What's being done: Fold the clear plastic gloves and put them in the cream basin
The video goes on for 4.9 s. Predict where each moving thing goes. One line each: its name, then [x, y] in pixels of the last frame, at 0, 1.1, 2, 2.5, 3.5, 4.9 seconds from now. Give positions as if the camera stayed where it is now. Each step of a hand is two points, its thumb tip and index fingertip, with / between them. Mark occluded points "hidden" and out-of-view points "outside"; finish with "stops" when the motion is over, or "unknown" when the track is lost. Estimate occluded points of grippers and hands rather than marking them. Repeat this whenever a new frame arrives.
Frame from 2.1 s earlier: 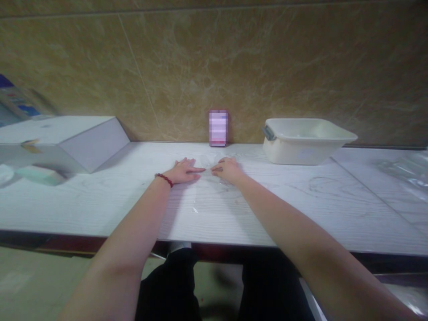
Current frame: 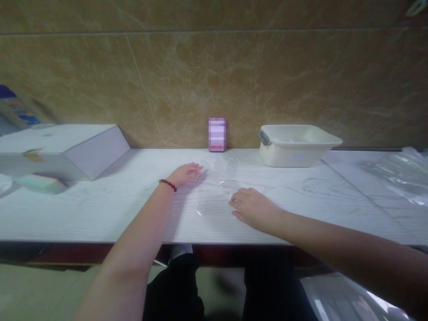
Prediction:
clear plastic glove: [217, 189] [218, 193] [226, 208] [224, 217] [223, 205] [219, 194]
left hand: [202, 172]/[202, 169] [222, 190]/[230, 184] [212, 219]/[226, 213] [205, 230]/[220, 212] [205, 211]/[212, 213] [212, 182]/[210, 184]
right hand: [233, 212]/[231, 207] [241, 208]/[236, 207] [255, 233]/[234, 210] [249, 227]/[231, 222] [245, 209]/[233, 217] [240, 190]/[244, 192]

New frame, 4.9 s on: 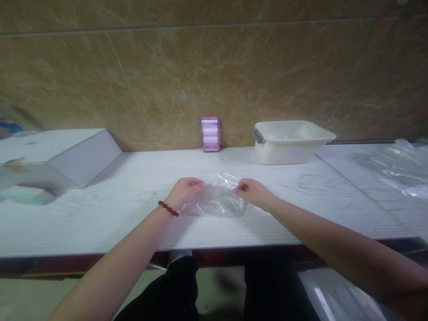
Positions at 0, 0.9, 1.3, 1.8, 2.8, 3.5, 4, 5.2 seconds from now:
left hand: [205, 184]/[204, 186] [197, 180]/[193, 174] [192, 200]/[189, 191] [196, 203]/[193, 189] [188, 182]/[186, 178] [200, 185]/[196, 178] [197, 184]/[195, 176] [217, 209]/[215, 192]
right hand: [235, 191]/[239, 193] [237, 192]/[234, 186] [237, 192]/[233, 191] [236, 192]/[233, 190] [236, 191]/[231, 187] [233, 192]/[229, 186] [233, 192]/[226, 184] [230, 192]/[224, 183]

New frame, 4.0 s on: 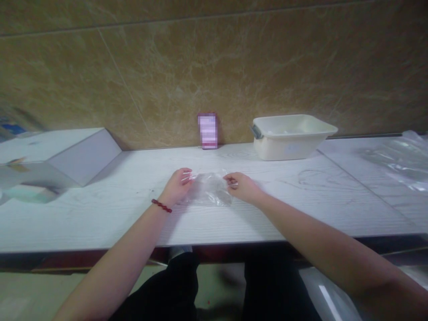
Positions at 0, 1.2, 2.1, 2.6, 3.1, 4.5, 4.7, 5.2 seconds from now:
left hand: [194, 180]/[192, 173] [214, 206]/[212, 189] [217, 213]/[220, 194] [221, 224]/[222, 197] [221, 224]/[224, 198] unknown
right hand: [230, 188]/[224, 181] [227, 188]/[221, 180] [236, 180]/[231, 175] [233, 181]/[227, 177] [240, 180]/[233, 177] [231, 181]/[224, 178] [225, 183]/[223, 179] [222, 175]/[222, 176]

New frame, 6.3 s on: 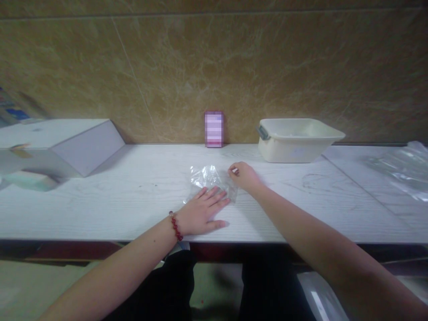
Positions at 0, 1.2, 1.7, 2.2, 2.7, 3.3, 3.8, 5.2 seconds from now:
right hand: [230, 172]/[229, 173] [231, 170]/[229, 170] [234, 174]/[232, 173] [227, 173]/[223, 170] [217, 186]/[210, 179] [214, 190]/[211, 175] [212, 193]/[212, 175] [236, 205]/[233, 206]

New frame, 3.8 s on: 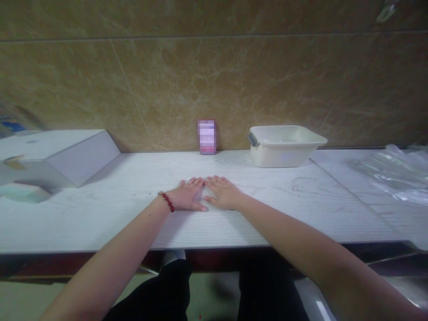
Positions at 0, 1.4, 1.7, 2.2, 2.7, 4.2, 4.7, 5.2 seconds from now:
clear plastic glove: [203, 193] [203, 193] [203, 193] [203, 193] [214, 196] [216, 187] [212, 183] [209, 193]
left hand: [205, 209]/[205, 181] [208, 204]/[211, 186] [210, 206]/[212, 187] [210, 218]/[215, 193] [210, 217]/[215, 197] [204, 195]/[210, 193] [200, 180]/[211, 179] [200, 181]/[205, 181]
right hand: [205, 199]/[205, 181] [227, 210]/[224, 211] [228, 211]/[229, 212] [226, 207]/[227, 210] [228, 208]/[230, 211] [233, 169]/[227, 171] [240, 158]/[226, 164] [223, 176]/[217, 177]

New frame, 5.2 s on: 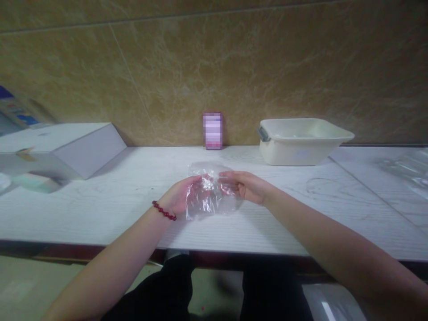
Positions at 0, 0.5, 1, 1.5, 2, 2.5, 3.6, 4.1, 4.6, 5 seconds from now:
clear plastic glove: [213, 191] [213, 193] [214, 194] [214, 194] [215, 192] [216, 191] [216, 181] [218, 182] [221, 188] [220, 186]
right hand: [228, 174]/[221, 175] [225, 185]/[222, 183] [227, 180]/[223, 180] [227, 183]/[222, 179] [227, 181]/[222, 177] [229, 178]/[224, 174] [231, 173]/[230, 174] [233, 177]/[233, 175] [233, 173]/[234, 176] [233, 173]/[235, 176]

